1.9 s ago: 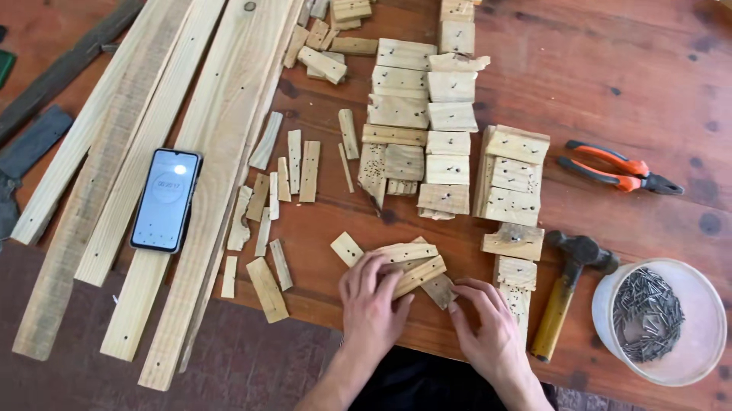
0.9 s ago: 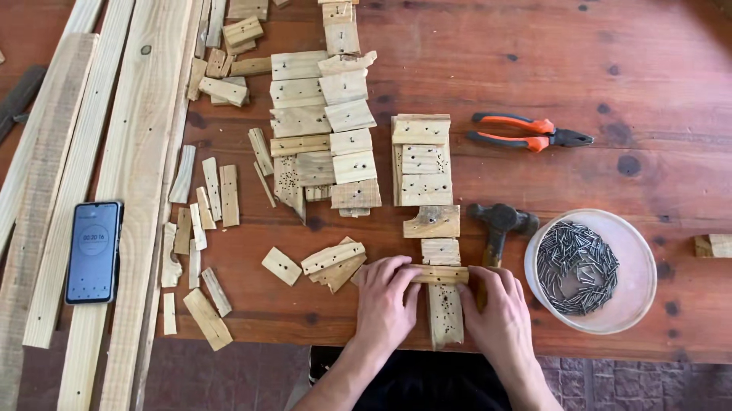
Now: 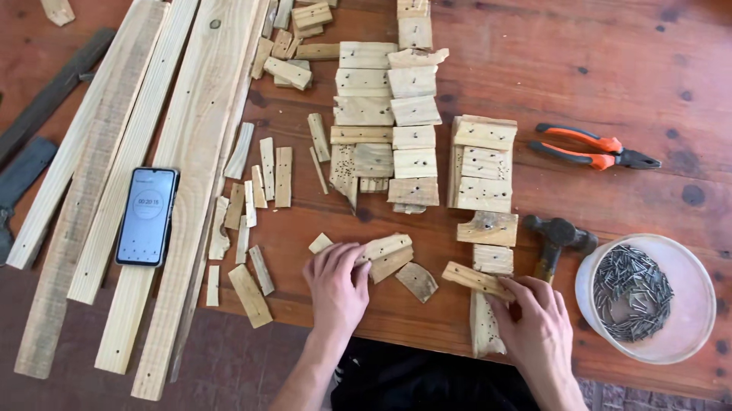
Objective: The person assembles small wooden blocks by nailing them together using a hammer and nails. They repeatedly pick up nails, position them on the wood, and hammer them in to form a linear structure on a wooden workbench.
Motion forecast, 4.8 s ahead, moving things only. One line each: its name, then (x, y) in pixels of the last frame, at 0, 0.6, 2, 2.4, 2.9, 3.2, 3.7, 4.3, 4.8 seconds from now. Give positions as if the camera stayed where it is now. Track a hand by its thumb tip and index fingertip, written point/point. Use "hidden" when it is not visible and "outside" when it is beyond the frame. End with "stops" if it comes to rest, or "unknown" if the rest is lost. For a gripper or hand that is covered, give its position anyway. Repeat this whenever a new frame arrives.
narrow wooden strip with holes: (477, 281) (394, 241) (393, 220) stops
wide tan wooden block: (391, 264) (381, 264) (494, 291) (496, 284) (498, 268) stops
pale tapered wooden strip: (382, 247) (351, 236) stops
left hand: (367, 263)/(363, 250) (388, 282)/(358, 256) (500, 323)/(494, 302) (522, 338)/(519, 313) (519, 323)/(517, 298) (517, 323)/(517, 298) (517, 324)/(515, 298) (521, 335)/(521, 299) (514, 333)/(518, 298)
right hand: (491, 300)/(503, 280) (407, 252)/(412, 241) (513, 319)/(527, 295) (559, 322)/(584, 295) (571, 327)/(573, 302) (596, 294)/(602, 278) (585, 290)/(591, 291) (603, 305)/(596, 284) (601, 295)/(597, 292)

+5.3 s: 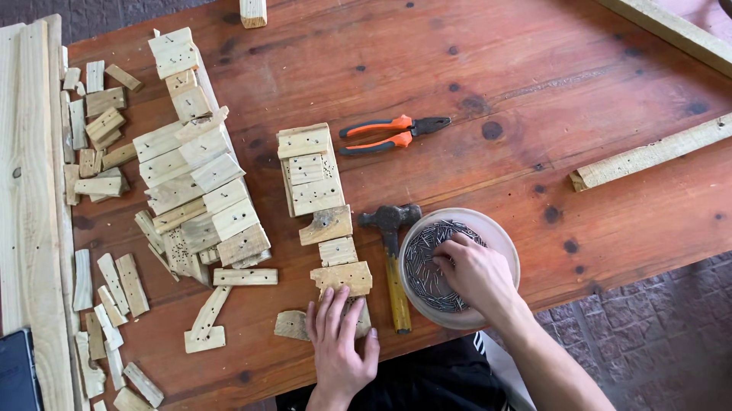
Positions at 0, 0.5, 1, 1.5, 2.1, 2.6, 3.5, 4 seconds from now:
right hand: (437, 257)/(438, 257) (428, 249)/(419, 236) (442, 249)/(440, 247) (435, 254)/(432, 248) (451, 292)/(452, 290) (459, 274)/(453, 274) (437, 279)/(437, 263) (427, 280)/(421, 270)

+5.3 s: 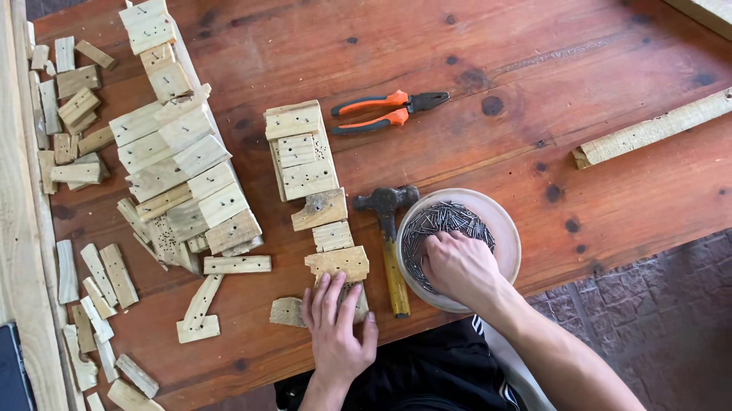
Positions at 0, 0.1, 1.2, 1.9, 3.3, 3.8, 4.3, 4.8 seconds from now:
hammer with yellow handle: (389, 239) (389, 239) (389, 239) (389, 239) (389, 239) (388, 237) (388, 271) (388, 283)
round plastic tub of nails: (459, 249) (459, 249) (459, 249) (459, 249) (450, 246) (473, 215) stops
wide tan wooden block: (337, 265) (338, 266) (332, 266) (319, 267) (344, 266) stops
left hand: (371, 315)/(361, 287) (370, 315)/(360, 287) (366, 319)/(355, 287) (365, 319)/(354, 285) (346, 265)/(343, 266) (350, 262)/(345, 262) (349, 263)/(345, 267) (346, 265)/(343, 273)
right hand: (425, 257)/(438, 256) (427, 256)/(439, 256) (362, 263)/(365, 263) (332, 270)/(335, 261) (390, 330)/(385, 325) (374, 252)/(396, 203) (382, 284)/(383, 237) (380, 294)/(376, 257)

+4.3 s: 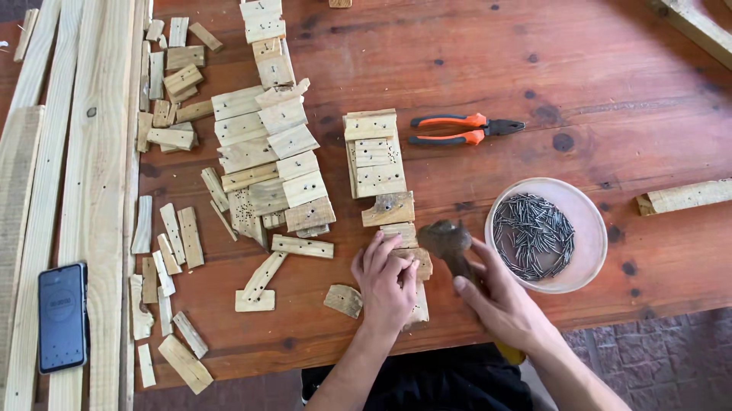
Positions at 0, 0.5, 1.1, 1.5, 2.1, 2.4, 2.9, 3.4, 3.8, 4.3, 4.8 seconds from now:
hammer with yellow handle: (463, 272) (458, 284) (500, 279) (465, 278) (467, 255) (457, 242) (452, 257) stops
round plastic tub of nails: (546, 234) (546, 234) (546, 234) (546, 234) (546, 234) (546, 234) (546, 234) (546, 234) (555, 252) (530, 269) (530, 269)
left hand: (414, 260)/(411, 263) (412, 261)/(409, 268) (411, 279)/(397, 258) (413, 279)/(399, 253) (412, 258)/(408, 258) (414, 257)/(411, 256) (420, 260)/(415, 254) stops
right hand: (457, 283)/(459, 240) (451, 293)/(446, 258) (498, 290)/(485, 290) (461, 286)/(461, 250) (464, 286)/(471, 237) (452, 275)/(466, 235) (476, 277)/(502, 240) (483, 298)/(489, 265) (505, 300)/(503, 290) (537, 272)/(527, 239) (528, 263)/(525, 259)

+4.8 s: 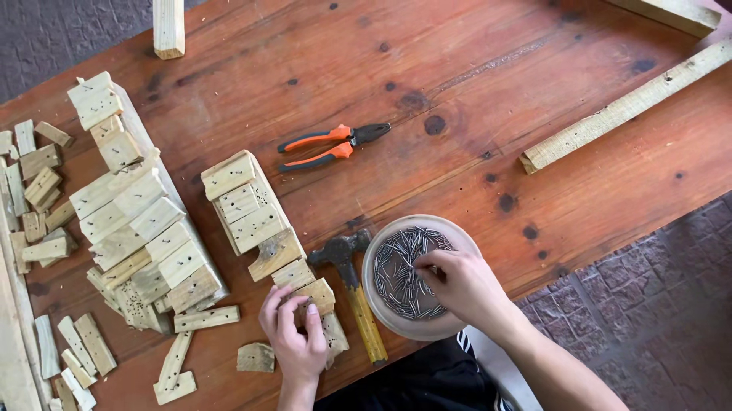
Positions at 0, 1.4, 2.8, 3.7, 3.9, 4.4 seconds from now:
wide tan wooden block: (312, 299) (269, 313) stops
small grey-brown wooden block: (255, 357) (267, 353) (333, 328) (331, 324) (331, 326) (337, 322)
left hand: (310, 308)/(307, 299) (256, 372)/(250, 343) (309, 360)/(297, 353) (310, 355)/(304, 345) (311, 346)/(304, 334) (315, 342)/(313, 341)
right hand: (419, 271)/(416, 267) (381, 293)/(382, 292) (369, 297)/(367, 289) (315, 343)/(305, 340) (333, 336)/(303, 341) (354, 357)/(361, 324)

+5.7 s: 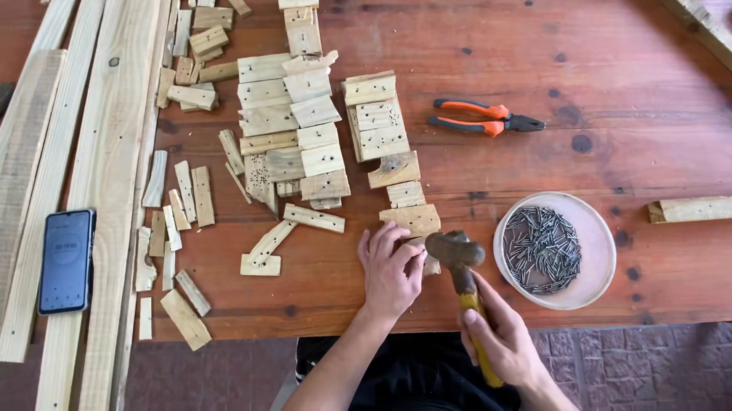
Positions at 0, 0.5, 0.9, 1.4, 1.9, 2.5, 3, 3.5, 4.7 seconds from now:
hammer with yellow handle: (467, 292) (460, 293) (480, 297) (498, 302) (485, 291) (467, 284) (473, 283) (479, 242) (466, 216)
left hand: (421, 252)/(421, 253) (420, 254)/(421, 255) (425, 262)/(422, 249) (419, 263)/(413, 255) (421, 263)/(410, 247) (420, 263)/(410, 251) (420, 260)/(411, 245) (430, 256)/(427, 244) (413, 271)/(407, 258)
right hand: (468, 316)/(468, 269) (461, 316)/(462, 271) (482, 323)/(485, 273) (501, 332)/(489, 282) (488, 314)/(481, 263) (472, 301)/(467, 260) (475, 306)/(476, 259) (474, 279)/(490, 241) (428, 263)/(425, 245)

